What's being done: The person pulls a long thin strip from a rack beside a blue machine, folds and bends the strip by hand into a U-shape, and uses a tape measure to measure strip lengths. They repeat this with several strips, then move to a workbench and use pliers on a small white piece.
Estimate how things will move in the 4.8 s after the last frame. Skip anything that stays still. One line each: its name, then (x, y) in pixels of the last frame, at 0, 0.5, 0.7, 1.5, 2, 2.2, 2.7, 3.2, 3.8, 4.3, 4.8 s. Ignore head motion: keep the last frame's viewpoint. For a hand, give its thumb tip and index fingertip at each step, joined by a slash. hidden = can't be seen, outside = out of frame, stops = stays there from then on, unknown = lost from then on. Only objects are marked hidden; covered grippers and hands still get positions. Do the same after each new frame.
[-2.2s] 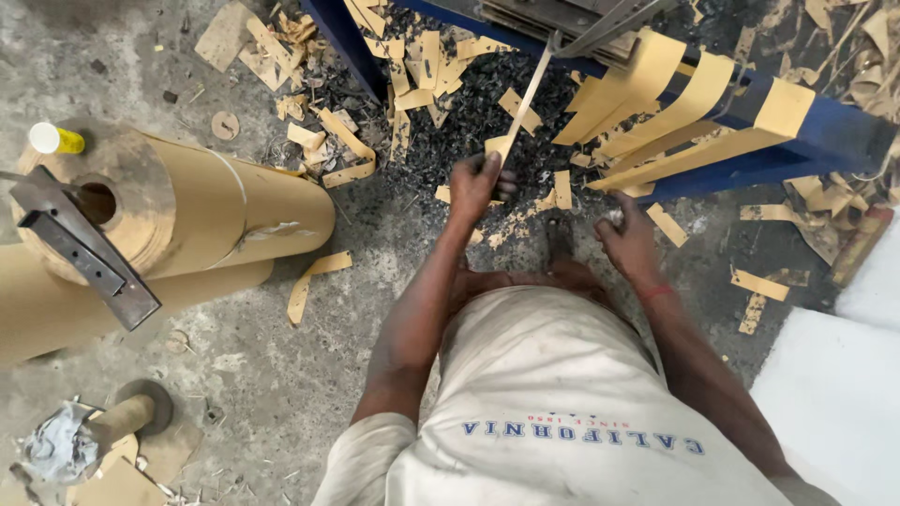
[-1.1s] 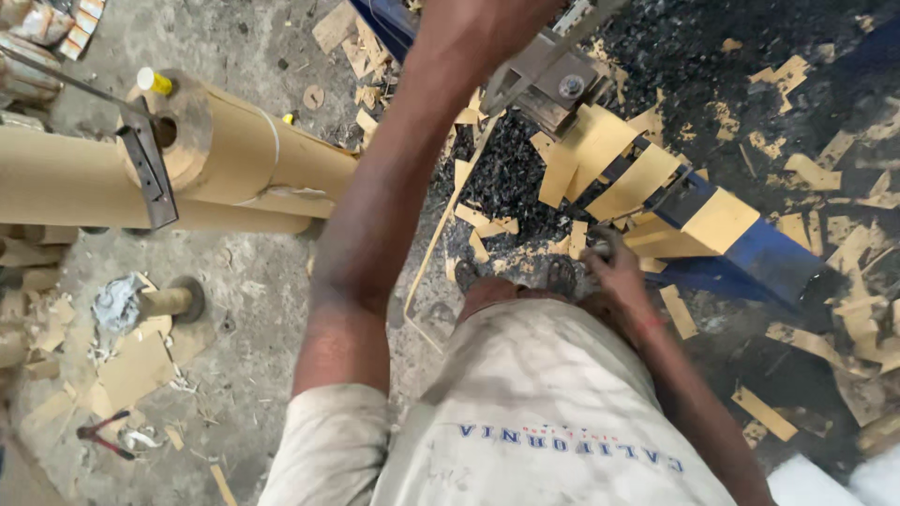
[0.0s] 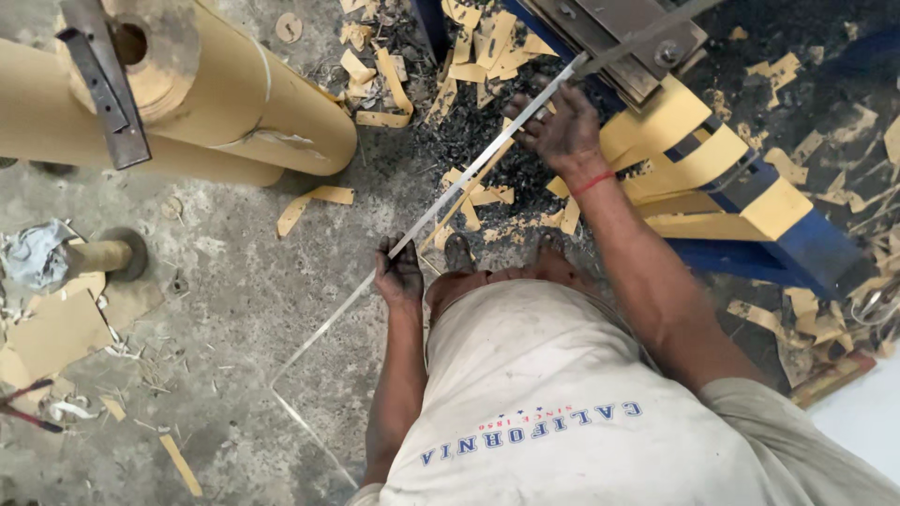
bent silver metal strip: (436, 211) (367, 256) stops
tan paper strip: (658, 121) (658, 121) (648, 123) (579, 273) (496, 282) (504, 314) (470, 417) (405, 443) (332, 460) (298, 505) (335, 501)
left hand: (368, 245)/(381, 232) (594, 168)/(578, 134) (614, 146)/(601, 111) (523, 306)/(526, 277) (501, 253)/(495, 234) (501, 289)/(500, 269) (464, 367)/(471, 348) (400, 403)/(403, 379) (345, 431)/(340, 405) (308, 480)/(286, 493) (327, 475)/(339, 469)
right hand: (565, 83)/(538, 81) (626, 252)/(617, 250) (654, 284)/(643, 276) (593, 243)/(593, 212) (545, 291)/(529, 253) (548, 290)/(501, 279) (481, 347)/(447, 379) (397, 354)/(377, 400) (314, 365)/(312, 411) (331, 446)/(326, 443) (353, 474)/(356, 464)

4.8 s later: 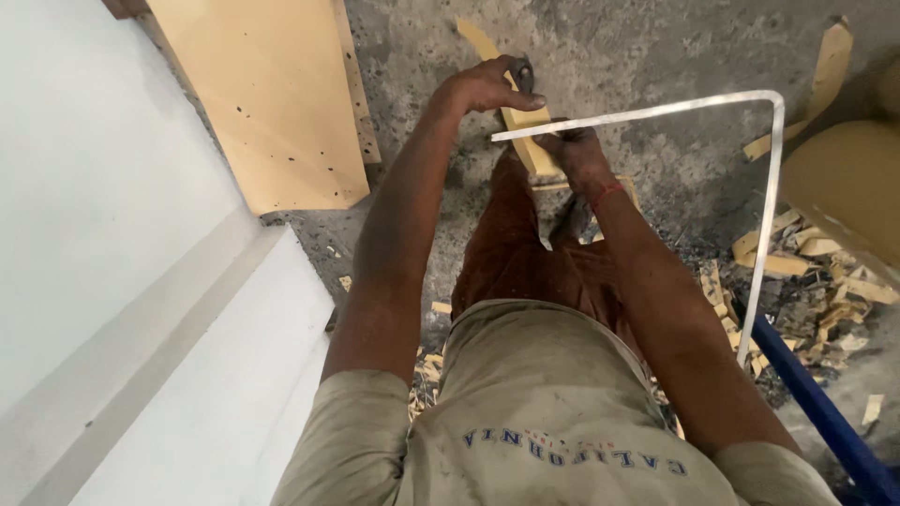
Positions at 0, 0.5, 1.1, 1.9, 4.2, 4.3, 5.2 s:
bent silver metal strip: (772, 183) (804, 206) (764, 253) (823, 233) (789, 277) (787, 278) (810, 259)
tan paper strip: (527, 124) (550, 158) (735, 171) outside outside (860, 58) outside
left hand: (561, 109)/(527, 50) (549, 143)/(542, 121) (527, 127)/(523, 113) (580, 110)/(560, 118) (709, 103)/(676, 130) (683, 135)/(661, 148) (756, 145)/(741, 123)
right hand: (527, 129)/(528, 117) (553, 175)/(553, 157) (797, 173)/(815, 146) outside unknown

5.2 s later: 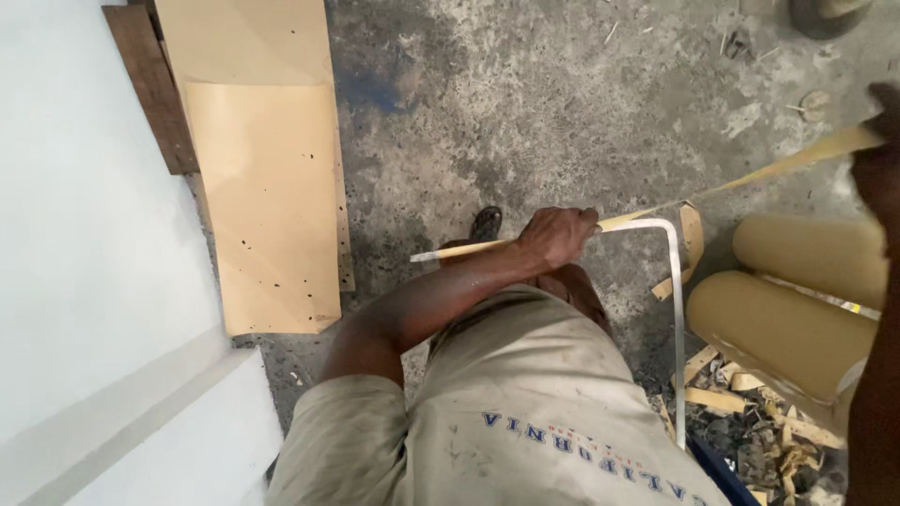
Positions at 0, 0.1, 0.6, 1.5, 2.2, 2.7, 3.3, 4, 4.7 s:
bent silver metal strip: (679, 330) (678, 331) (681, 311) (678, 326) (711, 423) (661, 354) (655, 368) (698, 402) (671, 419)
tan paper strip: (766, 171) (745, 158) (716, 239) (645, 195) (652, 261) (778, 195) (704, 290) (659, 254) (634, 250)
left hand: (598, 234)/(589, 224) (598, 225)/(586, 228) (608, 228)/(606, 216) (639, 224)/(624, 222) (645, 233)/(628, 244) (650, 229)/(634, 237) (645, 229)/(632, 220) (701, 222)/(650, 233) (661, 233)/(659, 224)
right hand: (834, 151)/(842, 116) (834, 127)/(847, 87) (627, 245)/(633, 196) (675, 184)/(658, 192) (669, 284)/(702, 269) (790, 253)/(806, 227) (777, 327)/(808, 326) (677, 278)/(711, 272) (651, 305)/(707, 288)

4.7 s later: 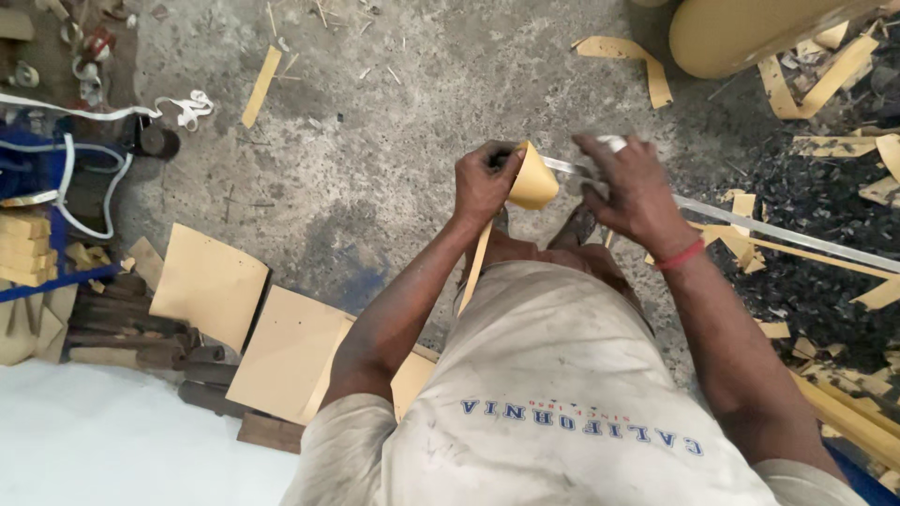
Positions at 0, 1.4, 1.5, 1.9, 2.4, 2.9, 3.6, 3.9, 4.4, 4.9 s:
bent silver metal strip: (731, 219) (695, 222) (699, 222) (639, 205) (702, 220) (670, 217) (712, 239) (703, 239) (707, 254) (711, 265)
tan paper strip: (532, 180) (559, 220) (561, 216) (618, 235) (621, 127) (598, 233) (582, 215) (592, 241) (603, 235) (623, 246)
left hand: (523, 152)/(518, 147) (522, 176)/(523, 187) (515, 192)/(521, 189) (527, 193)/(534, 167) (548, 163)/(535, 180) (567, 189)/(562, 183) (585, 204)/(556, 215) (591, 207)/(578, 190) (599, 217)/(574, 224) (598, 230)/(574, 241)
right hand: (590, 190)/(589, 138) (568, 219)/(611, 161) (571, 226)/(613, 166) (646, 227)/(657, 188) (589, 198)/(616, 143) (681, 208)/(702, 174) (608, 250)/(665, 205) (616, 239)/(641, 198) (618, 245)/(668, 206) (627, 259)/(688, 215)

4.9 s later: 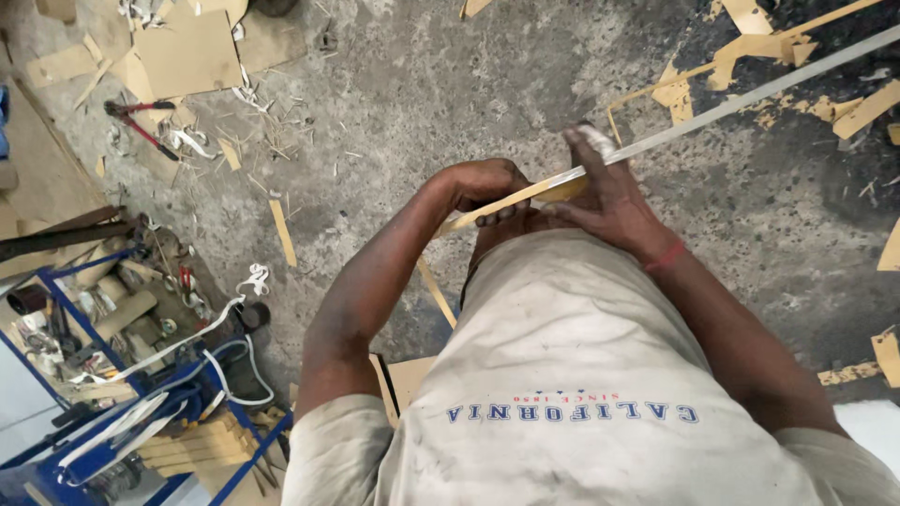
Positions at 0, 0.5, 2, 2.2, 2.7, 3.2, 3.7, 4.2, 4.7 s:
bent silver metal strip: (661, 138) (686, 129) (672, 79) (626, 106) (706, 108) (681, 116) (649, 130) (647, 129) (660, 145)
tan paper strip: (555, 188) (560, 170) (476, 198) (447, 216) (529, 196) (510, 184) (455, 214) (443, 213) (528, 198)
tan paper strip: hidden hidden outside outside (859, 142) (570, 166) (772, 169) (818, 105) (736, 74)
left hand: (535, 184)/(524, 206) (549, 176)/(544, 192) (475, 182)/(469, 174) (449, 198)/(443, 186) (515, 191)/(514, 179) (563, 160)/(570, 136) (554, 185)/(557, 167) (553, 178)/(555, 156) (550, 182)/(543, 202)
right hand: (556, 203)/(571, 133) (601, 179)/(610, 126) outside outside (635, 162)/(640, 119) (575, 170)/(580, 99) (773, 176)/(779, 115) (820, 120)/(836, 88) (662, 169)/(645, 167)

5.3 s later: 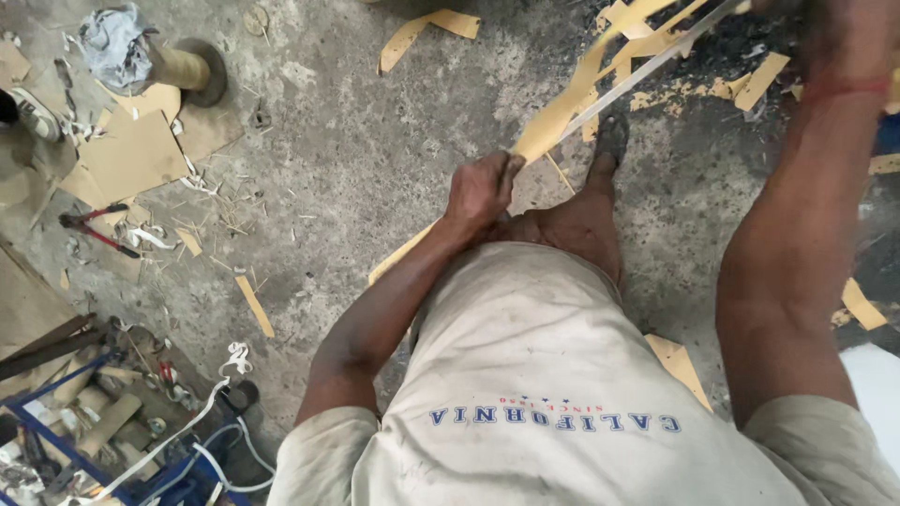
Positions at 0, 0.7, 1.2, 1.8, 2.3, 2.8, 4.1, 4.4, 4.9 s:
bent silver metal strip: (591, 111) (632, 90) (652, 68) (657, 69) (725, 16) (750, 7) outside outside outside
tan paper strip: (405, 249) (505, 188) (522, 170) (376, 285) (398, 260) (396, 240) (493, 159) hidden hidden
tan paper strip: (577, 87) outside outside outside outside outside outside outside outside
left hand: (521, 170)/(511, 170) (572, 129)/(573, 144) (599, 100)/(596, 125) (634, 81)/(624, 107) (657, 63)/(649, 85) (719, 22)/(711, 54) outside outside outside
right hand: (718, 61)/(709, 67) (664, 79)/(653, 75) (705, 22)/(687, 23) (727, 42)/(698, 29) (761, 2)/outside outside outside outside outside

